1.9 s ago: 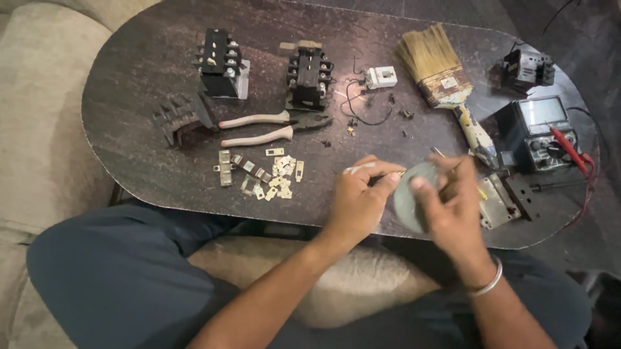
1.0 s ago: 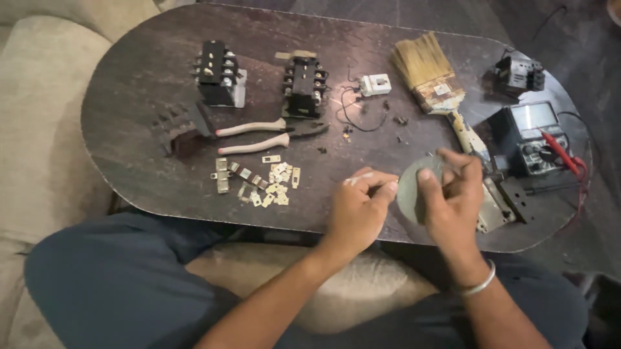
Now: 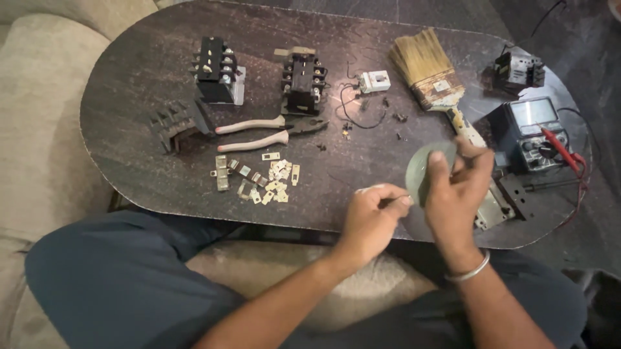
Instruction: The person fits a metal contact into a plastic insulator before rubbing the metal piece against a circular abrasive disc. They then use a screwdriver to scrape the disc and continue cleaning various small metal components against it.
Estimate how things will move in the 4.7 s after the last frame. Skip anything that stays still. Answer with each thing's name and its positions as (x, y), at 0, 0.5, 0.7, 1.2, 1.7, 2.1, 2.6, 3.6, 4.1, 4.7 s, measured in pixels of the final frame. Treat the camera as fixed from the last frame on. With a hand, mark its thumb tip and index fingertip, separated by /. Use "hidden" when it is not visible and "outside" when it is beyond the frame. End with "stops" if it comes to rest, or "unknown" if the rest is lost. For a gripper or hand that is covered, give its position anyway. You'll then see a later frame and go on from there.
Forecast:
grey-green abrasive disc: (431, 174) (418, 189) (419, 187) (425, 177) (424, 175) (410, 196) (445, 164) (436, 167) (433, 168) (385, 196)
flat metal contact strip: (410, 199) (392, 178) (393, 187) (402, 194) (394, 185) (387, 178) (410, 201) hidden hidden hidden
left hand: (407, 199)/(411, 197) (391, 183)/(398, 182) (393, 188)/(397, 188) (400, 196)/(402, 195) (401, 196)/(403, 198) (384, 180)/(388, 182) (403, 202)/(410, 201) (297, 164)/(300, 153) (279, 144)/(264, 144) (337, 187)/(333, 172)
right hand: (437, 157)/(456, 147) (417, 170)/(436, 155) (419, 170)/(437, 154) (426, 161)/(440, 147) (426, 156)/(444, 145) (408, 178)/(424, 162) (453, 146)/(467, 135) (437, 148)/(453, 138) (431, 152)/(449, 136) (380, 190)/(387, 168)

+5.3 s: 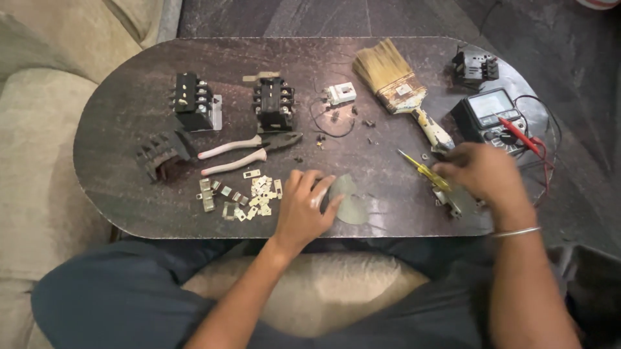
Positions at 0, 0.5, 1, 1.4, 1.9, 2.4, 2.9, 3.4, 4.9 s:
yellow screwdriver: (427, 172) (425, 139) (421, 146) (390, 167) (314, 158) stops
small metal contact with round hole: (425, 156) (425, 156) (425, 156) (425, 156) (425, 156) (425, 156) (425, 156) (350, 176) (347, 178)
left hand: (341, 198)/(333, 177) (342, 197)/(332, 180) (342, 206)/(335, 182) (344, 208)/(336, 183) (343, 206)/(333, 180) (341, 198)/(324, 176) (341, 208)/(332, 179) (342, 208)/(331, 180) (348, 210)/(333, 180)
right hand: (438, 169)/(450, 155) (444, 159)/(447, 146) (444, 170)/(447, 158) (405, 175)/(414, 165) (424, 158)/(428, 150) (373, 173)/(373, 170) (350, 186)/(349, 177) (346, 184)/(346, 182) (350, 180)/(354, 176)

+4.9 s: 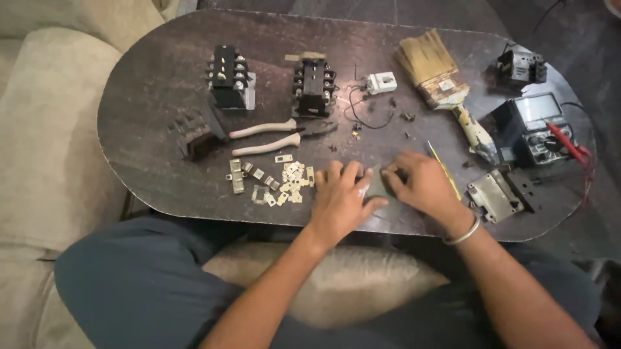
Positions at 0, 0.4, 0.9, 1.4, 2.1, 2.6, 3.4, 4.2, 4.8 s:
small metal contact with round hole: (384, 172) (383, 173) (385, 179) (384, 178) (386, 182) (380, 177) (377, 182) hidden hidden
right hand: (389, 174)/(392, 170) (402, 168)/(404, 165) (389, 182)/(394, 178) (400, 179)/(401, 171) (392, 184)/(392, 181) (402, 168)/(403, 164) (384, 182)/(378, 173) (376, 177)/(377, 170) (383, 178)/(388, 171)

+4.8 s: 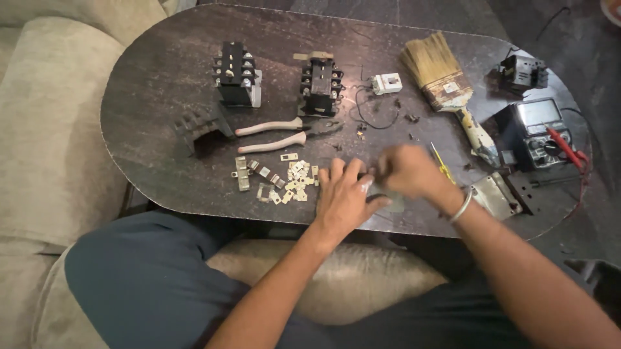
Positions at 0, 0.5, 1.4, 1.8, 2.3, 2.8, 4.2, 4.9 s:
grey-green abrasive disc: (384, 196) (384, 193) (384, 185) (375, 190) (381, 190) (386, 169) (391, 177) (392, 174)
left hand: (390, 205)/(372, 178) (390, 204)/(373, 173) (390, 203)/(374, 172) (382, 206)/(375, 172) (387, 205)/(376, 173) (392, 206)/(379, 176) (387, 189)/(380, 160) (390, 187)/(382, 154)
right hand: (386, 177)/(390, 170) (384, 180)/(390, 172) (394, 187)/(397, 179) (384, 184)/(385, 184) (386, 181)/(384, 179) (400, 177)/(393, 173) (397, 162)/(391, 157) (399, 161)/(392, 158)

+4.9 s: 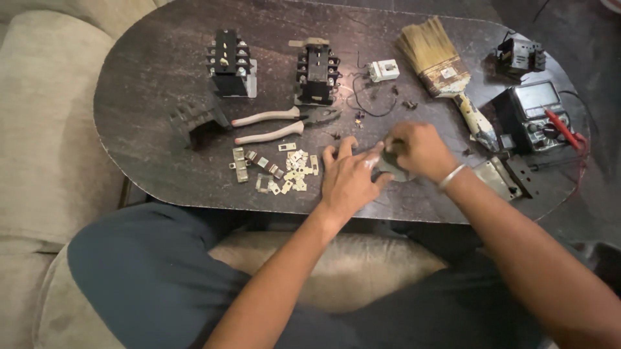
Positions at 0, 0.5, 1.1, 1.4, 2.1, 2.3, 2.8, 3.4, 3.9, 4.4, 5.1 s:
grey-green abrasive disc: (392, 165) (394, 165) (391, 163) (398, 165) (400, 172) (400, 173) (408, 167) stops
left hand: (391, 177)/(382, 145) (392, 179)/(383, 149) (391, 180)/(381, 146) (392, 182)/(383, 167) (390, 179)/(389, 160) (387, 175)/(390, 163) (392, 189)/(390, 182) (392, 184)/(392, 178) stops
right hand: (399, 152)/(392, 148) (398, 151)/(391, 148) (407, 178)/(405, 174) (433, 150)/(429, 156) (413, 172)/(416, 167) (405, 190)/(404, 183) (420, 178)/(419, 175) (417, 178)/(414, 175) (413, 177)/(413, 170) (408, 173)/(409, 169) (419, 176)/(413, 170)

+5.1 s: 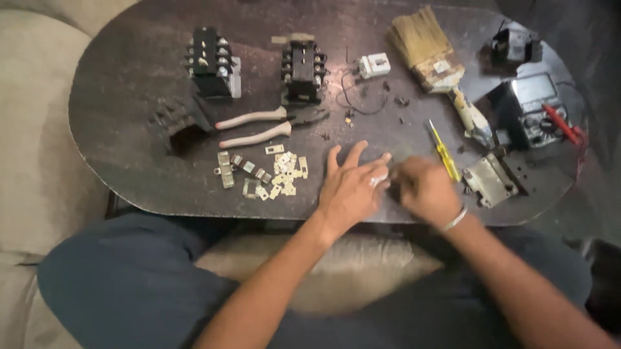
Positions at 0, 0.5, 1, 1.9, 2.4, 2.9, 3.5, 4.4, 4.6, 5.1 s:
grey-green abrasive disc: (397, 165) (397, 162) (399, 165) (397, 169) (396, 172) (398, 170) (402, 169) (406, 166) (401, 179) (403, 182)
small metal contact with round hole: hidden hidden hidden hidden hidden (398, 176) (408, 173) (406, 171) (405, 168) (398, 160)
left hand: (383, 184)/(382, 177) (384, 185)/(383, 176) (382, 190)/(384, 174) (378, 191)/(383, 178) (380, 192)/(384, 179) (378, 195)/(380, 181) (391, 184)/(392, 175) (409, 182)/(405, 167) (406, 178)/(404, 165) (401, 170)/(398, 152)
right hand: (411, 175)/(405, 169) (406, 181)/(400, 168) (413, 197)/(401, 176) (419, 189)/(409, 168) (419, 190)/(408, 173) (418, 176)/(419, 167) (418, 173)/(413, 183) (420, 172)/(427, 147) (398, 187)/(402, 141) (397, 182)/(417, 169)

